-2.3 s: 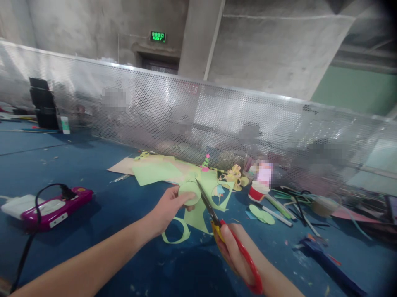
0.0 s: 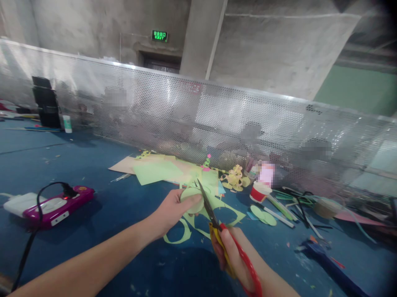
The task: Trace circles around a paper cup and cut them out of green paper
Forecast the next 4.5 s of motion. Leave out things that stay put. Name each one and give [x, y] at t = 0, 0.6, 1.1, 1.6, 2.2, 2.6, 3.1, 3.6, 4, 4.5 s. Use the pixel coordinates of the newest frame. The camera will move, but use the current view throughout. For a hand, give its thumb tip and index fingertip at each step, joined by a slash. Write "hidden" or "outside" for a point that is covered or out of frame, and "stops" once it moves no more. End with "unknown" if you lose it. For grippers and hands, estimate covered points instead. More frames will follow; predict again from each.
red and yellow scissors: [215, 224] hidden hidden hidden [217, 222] [217, 223] [218, 219] [229, 205] [235, 205] [227, 207]
green paper circle: [192, 200] [190, 198] [190, 195] [189, 193] [188, 191] [186, 189] [187, 188] [188, 193] [184, 204] hidden
green paper scrap with circular holes: [211, 216] [210, 218] [208, 218] [202, 214] [198, 215] [198, 215] [198, 215] [198, 215] [196, 201] [188, 190]
left hand: [204, 196]/[199, 207] [203, 194]/[198, 207] [202, 193]/[198, 202] [200, 192]/[196, 199] [198, 191]/[196, 197] [196, 190]/[193, 198] [195, 190]/[194, 195] [194, 194]/[192, 198] [185, 208]/[176, 213] [172, 189]/[165, 198]

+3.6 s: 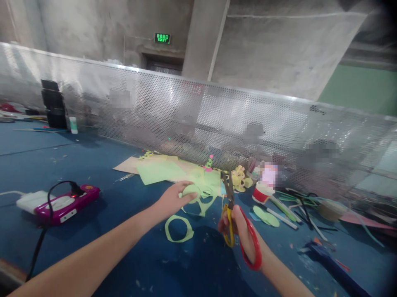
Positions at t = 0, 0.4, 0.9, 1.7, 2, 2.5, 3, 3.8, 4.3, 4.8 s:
red and yellow scissors: [231, 205] [237, 205] [229, 208] [227, 216] stops
green paper circle: [191, 193] [187, 203] hidden hidden [260, 211] [260, 214] stops
green paper scrap with circular holes: [202, 203] [199, 201] [191, 189] [184, 187] [184, 187] [195, 190] [195, 189] [182, 179] [171, 188] [174, 187]
green paper ring scrap: [179, 229] [179, 229] [179, 229] [179, 229] [179, 229] [186, 203] [171, 190] [174, 184] hidden hidden
left hand: [197, 194]/[195, 198] [188, 208]/[179, 212] [175, 189]/[168, 197] [211, 224]/[204, 220] [188, 239]/[196, 215] [186, 194]/[186, 194] [199, 209]/[199, 193] [178, 176]/[178, 180] [179, 175]/[175, 190] [179, 176]/[180, 190]
right hand: [232, 204]/[228, 227] [225, 206]/[232, 219] [229, 215]/[235, 214] unknown

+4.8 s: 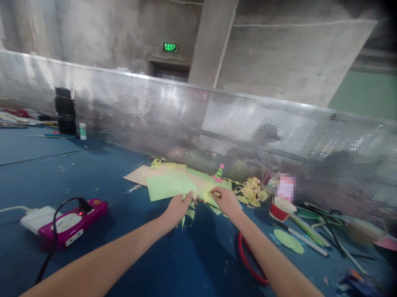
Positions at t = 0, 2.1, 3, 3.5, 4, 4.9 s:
green paper scrap with circular holes: [191, 206] [143, 168] stops
whole green paper sheet: [170, 185] [170, 185] [177, 196] [202, 205] [217, 211] [224, 216]
right hand: [210, 195]/[208, 194] [193, 249]/[187, 243] [194, 251]/[190, 248] [219, 230]/[215, 201] [228, 227]/[223, 225] [240, 216]/[237, 218]

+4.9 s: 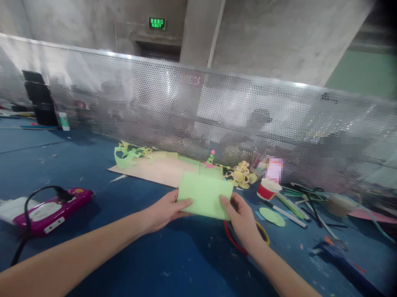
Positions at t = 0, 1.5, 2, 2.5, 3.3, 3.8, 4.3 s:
right hand: [221, 196]/[220, 198] [223, 196]/[224, 206] [214, 199]/[214, 205] stops

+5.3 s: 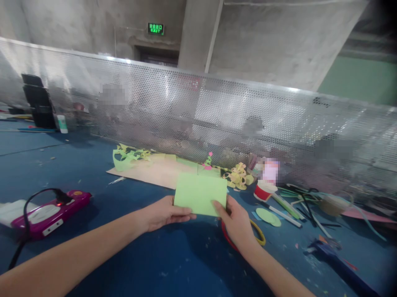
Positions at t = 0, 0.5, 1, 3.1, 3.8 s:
whole green paper sheet: [200, 195] [200, 185] [205, 187] [193, 207] [189, 204]
left hand: [195, 211]/[197, 205] [197, 205]/[198, 201] [202, 208]/[204, 205] [173, 173]/[186, 192] [185, 193]/[184, 193]
right hand: [214, 201]/[214, 199] [206, 204]/[202, 204] [212, 199]/[204, 207] [208, 207]/[211, 219] [201, 214]/[205, 209]

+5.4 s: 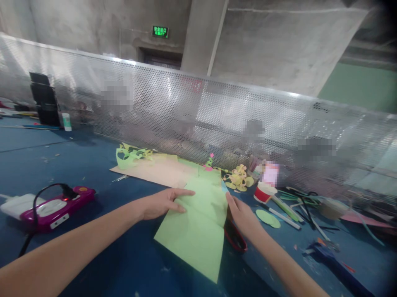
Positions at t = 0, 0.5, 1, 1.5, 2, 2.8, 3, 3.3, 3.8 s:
red and yellow scissors: [233, 233] [231, 215] [234, 194] [224, 208] [220, 214] [211, 223] [212, 221] stops
whole green paper sheet: [197, 223] [187, 201] [181, 194] [173, 185] [173, 202] [173, 205] stops
left hand: [187, 213]/[196, 194] [177, 199]/[185, 178] [170, 192]/[178, 169] [162, 181]/[170, 161] [160, 192]/[176, 171] stops
right hand: [225, 197]/[221, 205] [230, 222]/[239, 222] [234, 194]/[236, 207] [231, 214]/[227, 234] unknown

